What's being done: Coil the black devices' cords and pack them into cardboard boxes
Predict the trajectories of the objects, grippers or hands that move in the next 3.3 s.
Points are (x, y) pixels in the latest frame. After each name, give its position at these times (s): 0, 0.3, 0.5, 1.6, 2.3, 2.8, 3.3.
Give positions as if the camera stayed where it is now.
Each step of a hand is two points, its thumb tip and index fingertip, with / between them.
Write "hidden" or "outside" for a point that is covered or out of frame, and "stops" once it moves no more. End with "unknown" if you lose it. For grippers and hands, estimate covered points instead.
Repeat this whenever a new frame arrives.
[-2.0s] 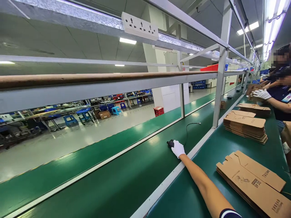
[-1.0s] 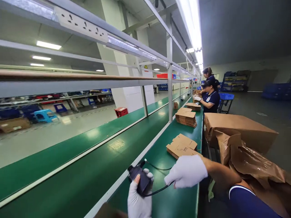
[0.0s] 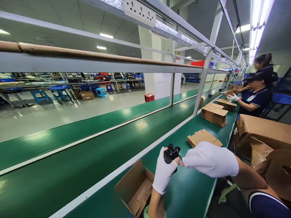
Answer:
black device with cord: (171, 156) (168, 159) (152, 158) (145, 156) (156, 161) (136, 174) (128, 194)
left hand: (181, 158)/(172, 154) (163, 151)/(167, 148) (148, 153)/(153, 146) (148, 152)/(150, 151) (153, 159)/(164, 151) (147, 173)/(121, 161) (179, 159)/(181, 156)
right hand: (191, 161)/(183, 165) (187, 170)/(182, 174) (189, 189)/(182, 189) (180, 155)/(174, 157) (167, 147)/(158, 147) (147, 164)/(144, 164) (146, 192)/(143, 192)

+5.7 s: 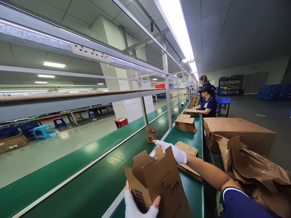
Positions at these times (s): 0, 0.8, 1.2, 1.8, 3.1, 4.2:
printed brown folding cardboard box: hidden (154, 190) (159, 196) (165, 194) (123, 204) outside
right hand: (159, 148)/(152, 142) (156, 199)/(149, 182) unknown

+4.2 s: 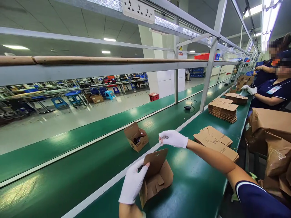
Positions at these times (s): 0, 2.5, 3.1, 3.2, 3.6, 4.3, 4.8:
printed brown folding cardboard box: (156, 177) (142, 177) stops
black device with cord: (187, 108) (187, 108) (187, 108) (187, 108) (151, 122) (156, 124) (166, 154)
thin cardboard strip: (161, 147) (242, 126) (154, 124) (152, 125) (142, 127) (124, 131) (124, 131)
right hand: (162, 142)/(159, 142) (244, 113)/(240, 118) (161, 112)/(160, 113) (153, 117)/(154, 117) (160, 124)/(162, 122) (165, 134)/(164, 130) (198, 150)/(192, 152)

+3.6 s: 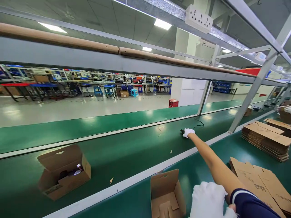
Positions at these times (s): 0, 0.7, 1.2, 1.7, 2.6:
black device with cord: (184, 132) (205, 141) (227, 193) outside outside
thin cardboard strip: (183, 138) (164, 137) stops
left hand: (231, 216)/(226, 197) (207, 167)/(191, 160) (206, 173)/(206, 171) (231, 198)/(216, 180) outside/(224, 183)
right hand: (183, 135)/(185, 133) (193, 150)/(191, 144) (265, 199)/(251, 198) (227, 174)/(217, 174) (231, 173)/(222, 172)

